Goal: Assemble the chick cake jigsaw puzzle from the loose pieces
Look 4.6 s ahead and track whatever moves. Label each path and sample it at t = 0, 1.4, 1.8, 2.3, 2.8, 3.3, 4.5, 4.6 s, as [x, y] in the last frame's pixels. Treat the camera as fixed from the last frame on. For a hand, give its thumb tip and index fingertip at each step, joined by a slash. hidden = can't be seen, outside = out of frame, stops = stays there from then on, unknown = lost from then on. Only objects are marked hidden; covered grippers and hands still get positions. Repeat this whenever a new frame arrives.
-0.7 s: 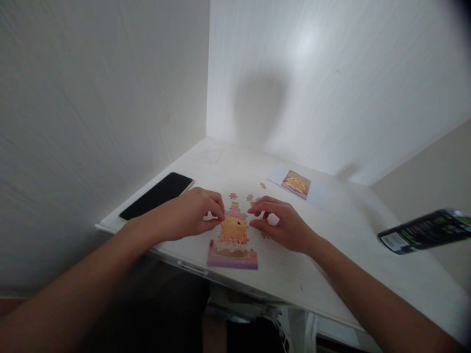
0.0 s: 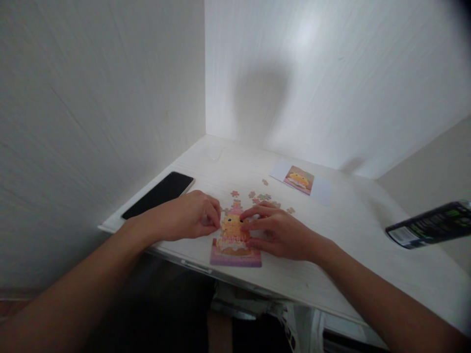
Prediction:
left hand: [216, 229]/[218, 237] [192, 216]/[193, 221] [207, 210]/[207, 214] [209, 209]/[221, 201] [220, 229]/[225, 224] [219, 228]/[225, 227] [207, 216]/[214, 215] [210, 214]/[217, 214]
right hand: [249, 245]/[240, 235] [270, 200]/[267, 198] [271, 200]/[268, 198] [289, 183]/[285, 180] [287, 184]/[283, 181] [248, 236]/[239, 227] [263, 206]/[251, 200] [264, 205]/[252, 201]

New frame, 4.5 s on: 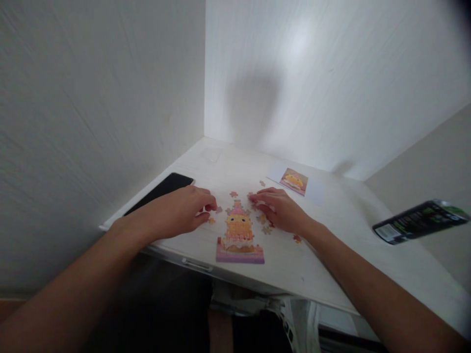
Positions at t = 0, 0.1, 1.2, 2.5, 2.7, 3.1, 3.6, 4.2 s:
left hand: [208, 215]/[214, 215] [211, 213]/[217, 213] [245, 222]/[254, 220] [216, 236]/[218, 247] [217, 236]/[222, 246] [218, 234]/[221, 249] [212, 226]/[221, 234] [209, 218]/[215, 219]
right hand: [261, 205]/[250, 200] [262, 205]/[250, 201] [253, 215]/[257, 210] [244, 249]/[241, 242] [245, 249]/[241, 243] [245, 248]/[239, 242] [246, 246]/[239, 240] [268, 198]/[266, 200]

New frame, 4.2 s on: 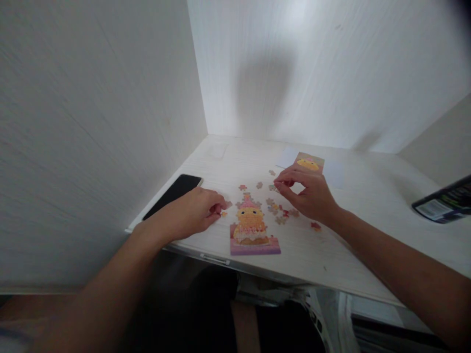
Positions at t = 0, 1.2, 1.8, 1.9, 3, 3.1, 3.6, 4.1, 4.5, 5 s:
pink and grey puzzle piece: [227, 204] [227, 204] [227, 204] [227, 204] [230, 201] [229, 200] [232, 219] [227, 202] hidden hidden
pink and yellow puzzle piece: [223, 213] [235, 222] hidden hidden hidden hidden hidden hidden hidden hidden
left hand: [219, 214]/[225, 214] [233, 225]/[231, 233] [214, 203]/[225, 204] [212, 202]/[222, 202] [227, 203]/[236, 202] [226, 202]/[234, 201] [227, 224]/[228, 225] [222, 203]/[231, 197] [225, 204]/[227, 206] [229, 202]/[220, 203]
right hand: [277, 187]/[275, 190] [262, 231]/[256, 230] [263, 222]/[257, 222] [265, 216]/[258, 215] [295, 174]/[283, 170] [295, 174]/[283, 171] [283, 185]/[274, 181] [284, 182]/[276, 178] [278, 193]/[272, 191] [278, 208]/[272, 204]

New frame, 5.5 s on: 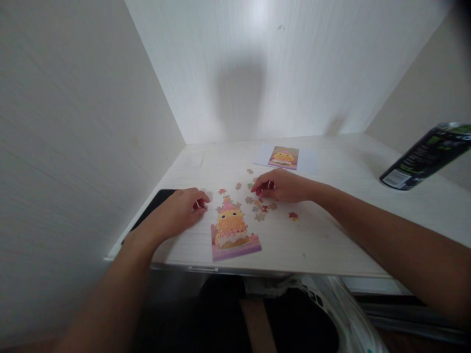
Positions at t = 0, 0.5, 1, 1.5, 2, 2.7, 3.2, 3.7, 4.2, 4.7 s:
beige and pink puzzle piece: hidden [279, 189] [279, 189] [243, 205] [243, 207] [243, 208] [242, 210] [242, 210] [243, 211] hidden
left hand: [202, 209]/[207, 206] [211, 203]/[205, 206] [230, 217]/[231, 203] [240, 232]/[240, 214] [240, 233]/[241, 214] [242, 232]/[240, 214] [242, 232]/[240, 215] [240, 231]/[239, 214] [241, 229]/[240, 216] [236, 220]/[239, 210]
right hand: [261, 194]/[253, 193] [272, 178]/[270, 177] [281, 191]/[279, 189] [249, 204]/[247, 205] [250, 208]/[245, 209] [249, 209]/[243, 212] [246, 210]/[243, 212] [247, 210]/[242, 213] [251, 216]/[249, 218] [293, 216]/[284, 209]

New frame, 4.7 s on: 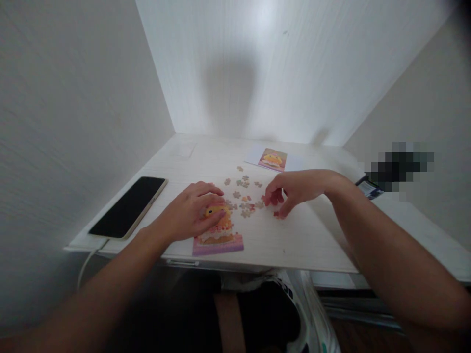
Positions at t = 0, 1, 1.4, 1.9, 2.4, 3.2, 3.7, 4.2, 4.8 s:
red and orange puzzle piece: [277, 214] [232, 216] [231, 213] [232, 214] [232, 206] [232, 211] [228, 213] hidden hidden
left hand: [222, 215]/[226, 205] [222, 221]/[225, 216] [222, 222]/[225, 217] [221, 222]/[225, 217] [222, 222]/[225, 216] [222, 222]/[225, 215] [222, 221]/[226, 215] [190, 219]/[194, 218] [196, 231]/[196, 222]
right hand: [277, 215]/[269, 208] [235, 219]/[234, 220] [234, 217]/[233, 219] [235, 218]/[234, 218] [235, 209]/[234, 210] [236, 213]/[234, 213] [236, 214]/[229, 218] [227, 214]/[223, 217] [213, 253]/[202, 236]

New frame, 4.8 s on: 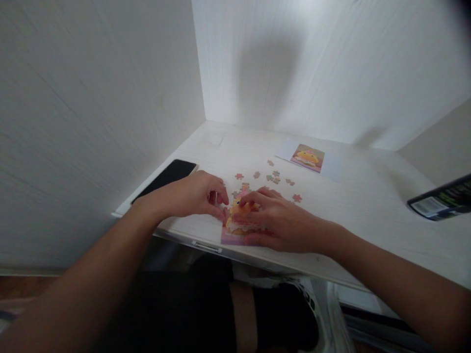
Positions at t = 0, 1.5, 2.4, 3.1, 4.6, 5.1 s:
pink and yellow puzzle piece: [225, 213] [227, 215] [231, 210] [232, 208] [206, 199] [206, 199]
left hand: [225, 218]/[225, 209] [225, 218]/[228, 221] [233, 215]/[226, 216] [234, 212]/[226, 220] unknown
right hand: [244, 244]/[231, 225] [246, 240]/[231, 232] [245, 241]/[230, 231] [249, 238]/[232, 228] [263, 215]/[259, 217] [263, 220]/[259, 211]

